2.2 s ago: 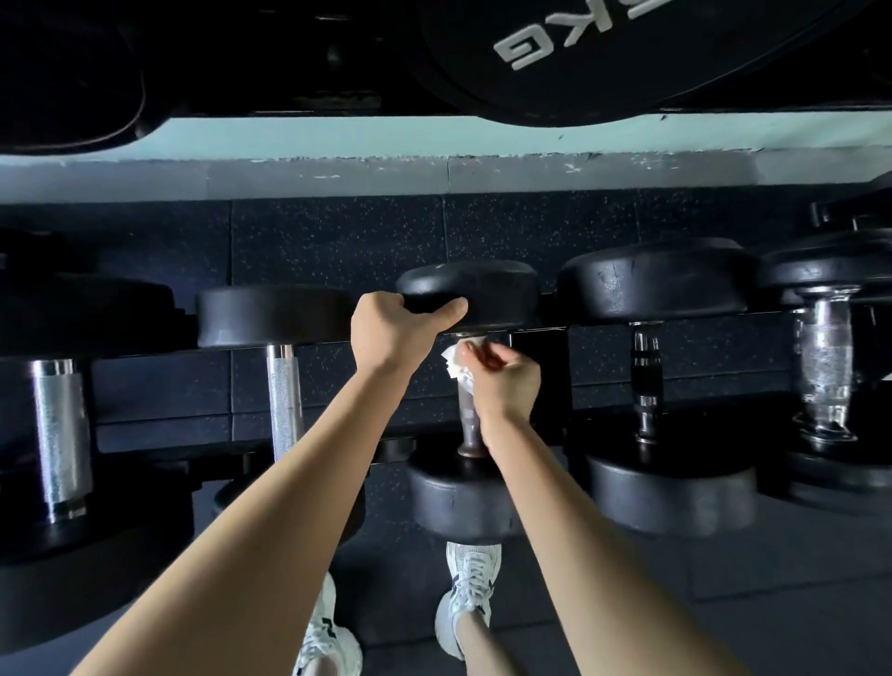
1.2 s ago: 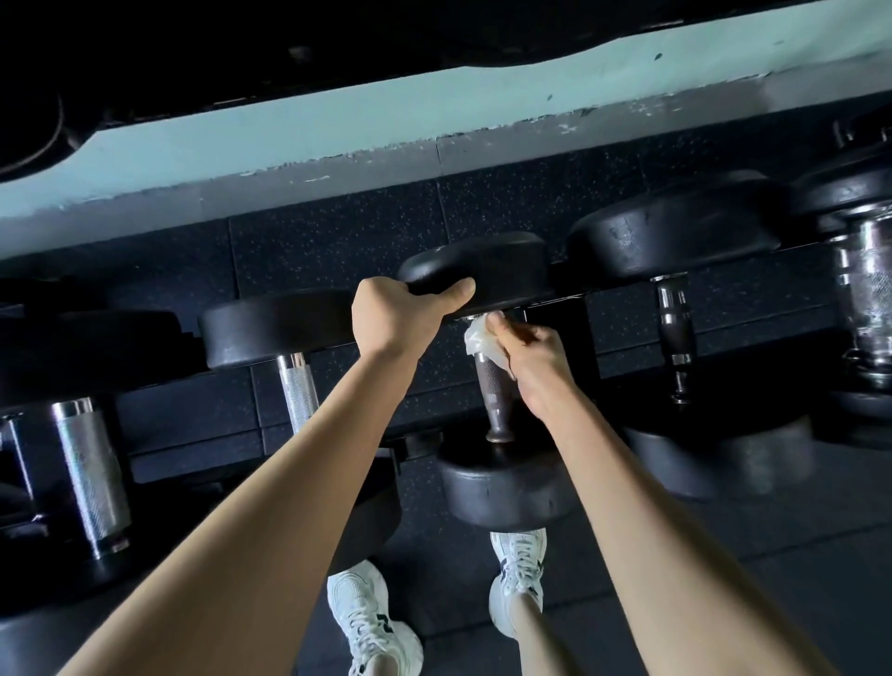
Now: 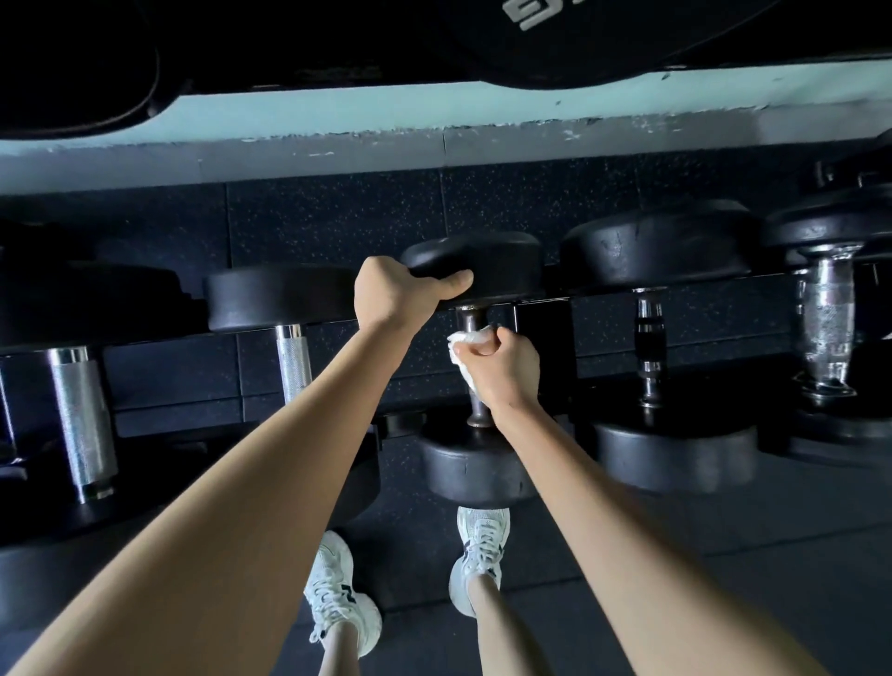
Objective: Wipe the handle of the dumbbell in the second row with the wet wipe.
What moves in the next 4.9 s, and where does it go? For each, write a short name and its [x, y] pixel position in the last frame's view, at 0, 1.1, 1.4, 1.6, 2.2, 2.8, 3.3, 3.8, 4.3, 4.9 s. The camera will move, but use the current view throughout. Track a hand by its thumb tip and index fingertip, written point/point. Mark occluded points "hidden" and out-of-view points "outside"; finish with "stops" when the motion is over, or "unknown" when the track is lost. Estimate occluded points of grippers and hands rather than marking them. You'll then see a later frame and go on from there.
white wet wipe: [470, 350] [488, 400] [479, 398] [486, 385] [475, 352] [482, 375] [475, 338] [474, 346] [475, 377] [477, 381]
left hand: [469, 272]/[413, 290] [470, 271]/[408, 289] [472, 272]/[416, 296] [470, 272]/[420, 300] [470, 271]/[425, 304] [468, 371]/[475, 386] [478, 321]/[486, 335] [478, 321]/[475, 347] [490, 379]/[477, 399] [490, 378]/[487, 385]
right hand: [463, 337]/[478, 346] [471, 402]/[482, 400] [470, 399]/[479, 394] [469, 376]/[471, 381] [477, 391]/[471, 319] [517, 384]/[500, 358] [539, 401]/[517, 391] stops

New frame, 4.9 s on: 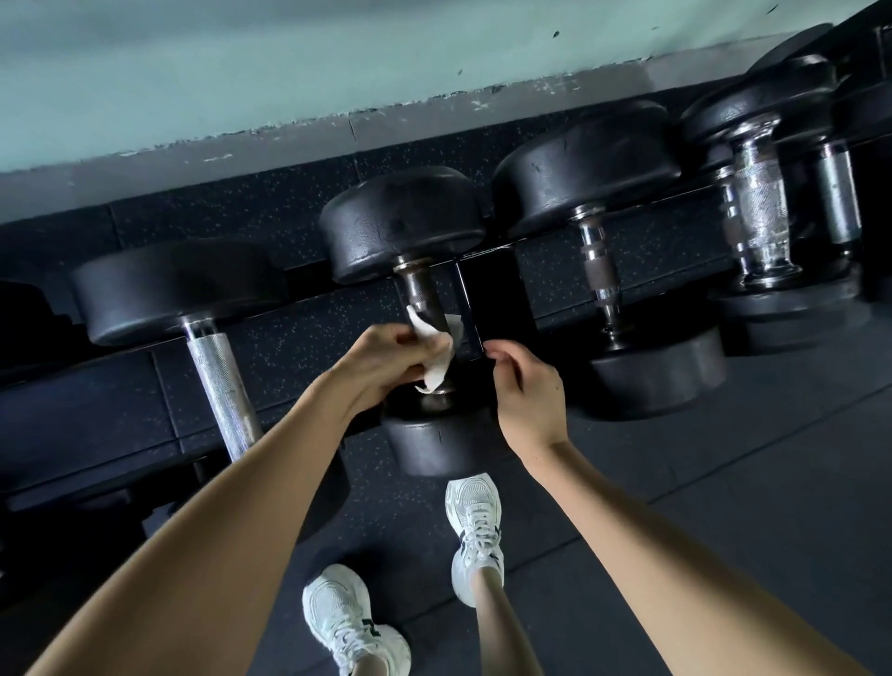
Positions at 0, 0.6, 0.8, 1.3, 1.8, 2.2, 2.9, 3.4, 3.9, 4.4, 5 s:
white wet wipe: [433, 346] [434, 347] [429, 333] [428, 338] [427, 318] [408, 382] [285, 420] [214, 394] [221, 340] [215, 366] [226, 351]
left hand: [447, 339]/[444, 347] [460, 331]/[437, 353] [459, 309]/[433, 336] [450, 312]/[427, 342] [448, 292]/[435, 334] [431, 363]/[409, 383] [183, 392]/[225, 401] outside/[1, 359] [121, 276]/[76, 240] [139, 285]/[90, 249] [139, 285]/[90, 249]
right hand: [504, 357]/[483, 343] [504, 358]/[486, 342] [503, 358]/[482, 344] [506, 360]/[485, 344] [504, 361]/[481, 345] [497, 358]/[481, 354] [293, 384]/[268, 368] [237, 402]/[247, 329] [192, 340]/[241, 330] [207, 362]/[224, 394] [207, 363]/[245, 333]

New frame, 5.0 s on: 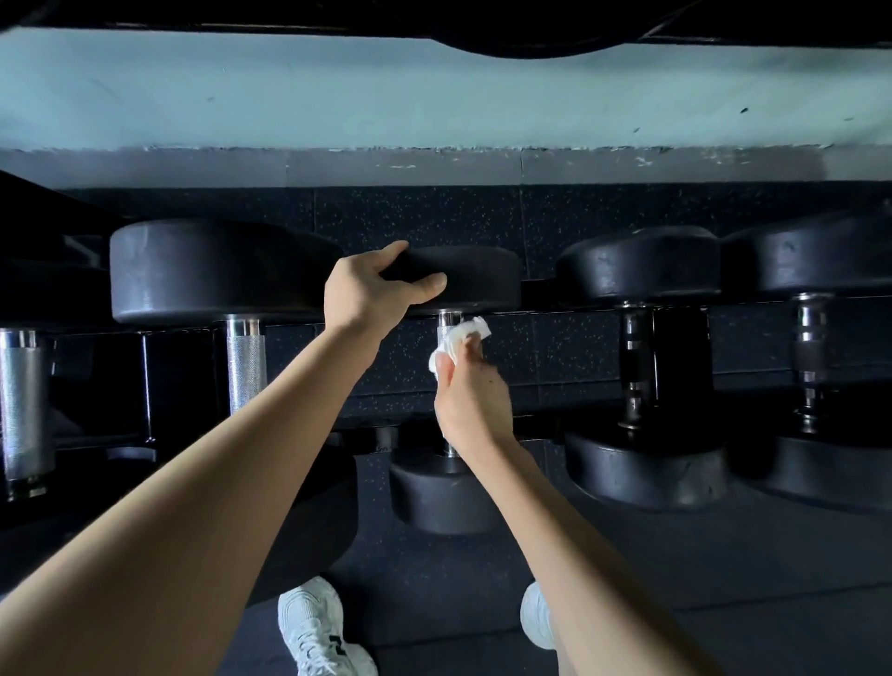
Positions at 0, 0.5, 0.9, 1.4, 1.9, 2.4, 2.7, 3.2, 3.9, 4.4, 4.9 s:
white wet wipe: [459, 342] [443, 330] [449, 334] [457, 417] [455, 421] [449, 380] [459, 381] [468, 386] [457, 345] [456, 339] [451, 391]
left hand: [444, 275]/[401, 237] [445, 276]/[402, 238] [446, 276]/[405, 237] [448, 279]/[407, 241] [445, 277]/[408, 241] [442, 274]/[406, 244] [433, 371]/[432, 406] [459, 357]/[457, 376] [459, 326]/[458, 356] [463, 314]/[464, 329] [462, 387]/[443, 406]
right hand: [449, 347]/[471, 329] [450, 310]/[446, 331] [454, 323]/[455, 349] [445, 421]/[477, 444] [444, 425]/[474, 436] [433, 367]/[455, 392] [450, 396]/[463, 365] [489, 420]/[468, 425] [508, 428]/[483, 420] [509, 427]/[495, 412] [510, 431]/[494, 423]

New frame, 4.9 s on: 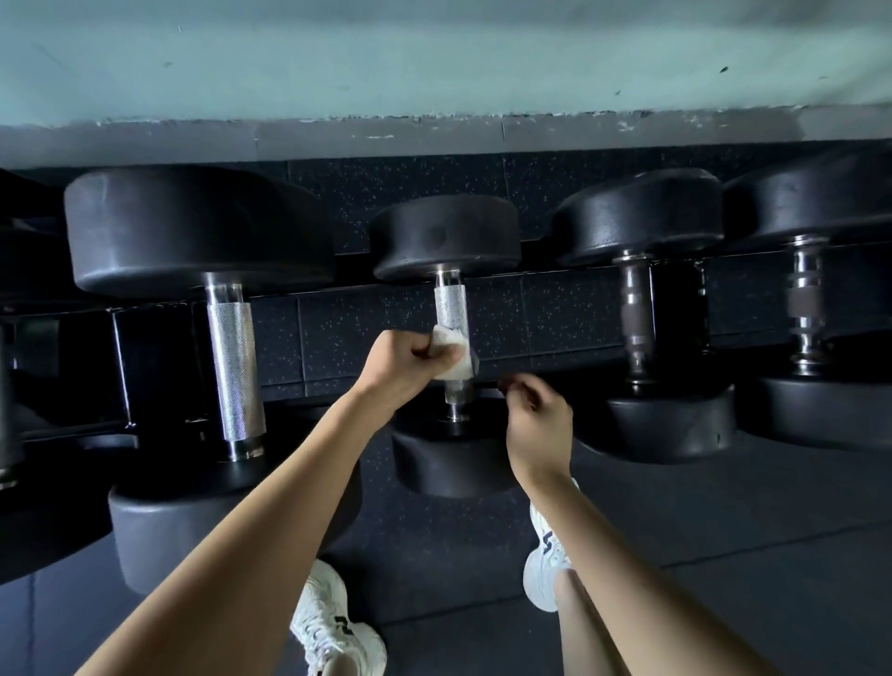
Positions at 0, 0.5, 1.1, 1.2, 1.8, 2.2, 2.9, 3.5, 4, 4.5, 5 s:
white wet wipe: [452, 354] [454, 388] [456, 331] [458, 347] [366, 390] [242, 332] [233, 302] [238, 360] [248, 373] [216, 313] [236, 333]
left hand: [462, 350]/[444, 369] [468, 370]/[441, 398] [464, 324]/[454, 324] [472, 348]/[455, 348] [371, 404]/[373, 387] [92, 375]/[106, 354] [145, 201]/[130, 256] [133, 213]/[113, 207] [131, 207]/[139, 209] [113, 203]/[143, 211] [136, 207]/[144, 214]
right hand: [513, 392]/[496, 386] [517, 392]/[502, 375] [518, 389]/[497, 374] [517, 389]/[497, 378] [346, 381]/[356, 375] [245, 320]/[244, 348] [229, 296]/[238, 331] [234, 355]/[248, 388] [235, 352]/[261, 351] [225, 295]/[215, 305] [227, 320]/[233, 339]

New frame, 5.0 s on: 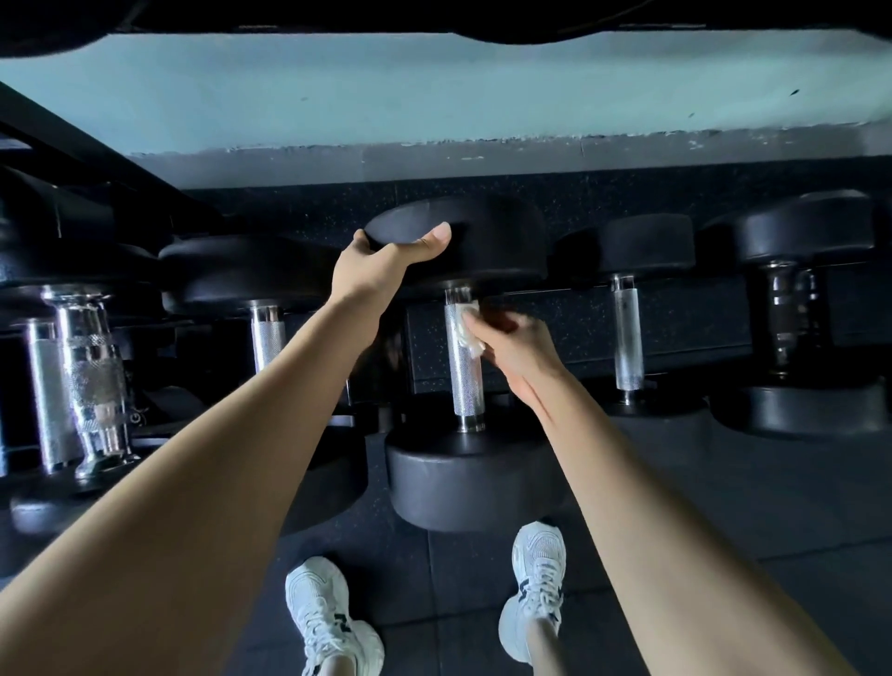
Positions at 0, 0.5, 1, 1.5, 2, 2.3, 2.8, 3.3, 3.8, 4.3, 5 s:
white wet wipe: [468, 328] [481, 407] [458, 323] [476, 366] [457, 358] [455, 355] [457, 345] [454, 353] [449, 314] [458, 402] [456, 398]
left hand: [446, 227]/[414, 232] [447, 224]/[414, 228] [449, 224]/[414, 230] [397, 346]/[406, 347] [461, 345]/[442, 337] [442, 340]/[442, 340] [455, 325]/[445, 331] [456, 334]/[446, 377] [458, 295]/[459, 303] [469, 388]/[455, 393] [467, 392]/[463, 408]
right hand: [462, 317]/[466, 332] [477, 397]/[497, 409] [449, 312]/[463, 331] [470, 339]/[484, 350] [476, 370]/[467, 364] [517, 377]/[512, 409] [530, 391]/[516, 418] [531, 391]/[523, 422] stops

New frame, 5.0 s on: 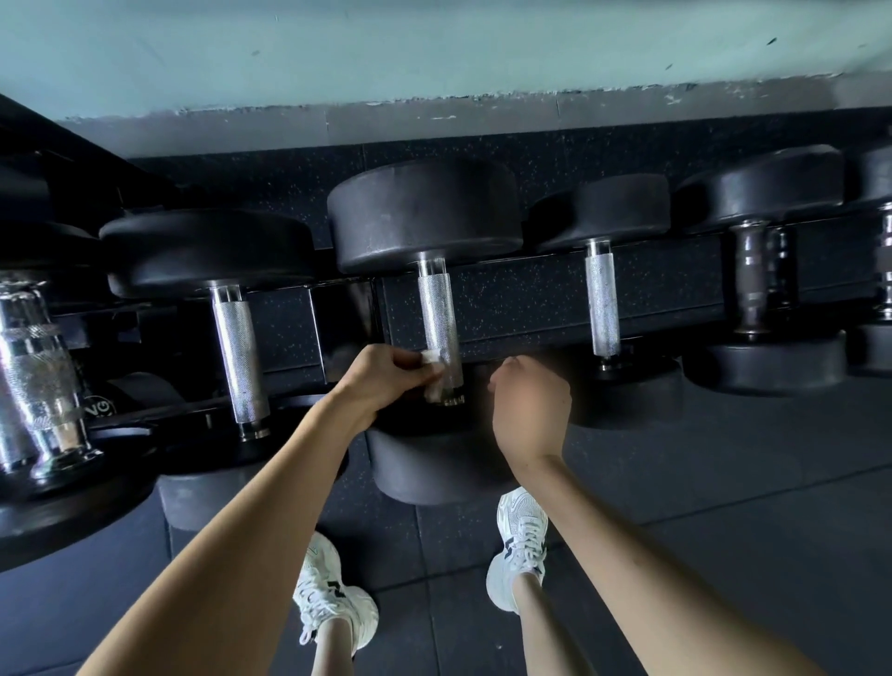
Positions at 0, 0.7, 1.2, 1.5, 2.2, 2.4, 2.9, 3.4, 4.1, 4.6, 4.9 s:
white wet wipe: [433, 372] [418, 290] [414, 367] [299, 389] [121, 422] [140, 402] [29, 319] [55, 340] [61, 361] [82, 408] [84, 409]
left hand: [445, 365]/[442, 382] [428, 274]/[425, 284] [427, 368]/[422, 362] [315, 389]/[299, 353] outside [33, 358]/[34, 327] outside outside outside outside outside
right hand: [512, 364]/[503, 390] [511, 363]/[501, 391] [516, 357]/[507, 384] [332, 362]/[322, 390] [142, 389]/[124, 370] [162, 373]/[146, 357] outside/[12, 302] [38, 340]/[64, 321] [48, 382]/[33, 392] [64, 416]/[87, 411] [57, 398]/[72, 397]

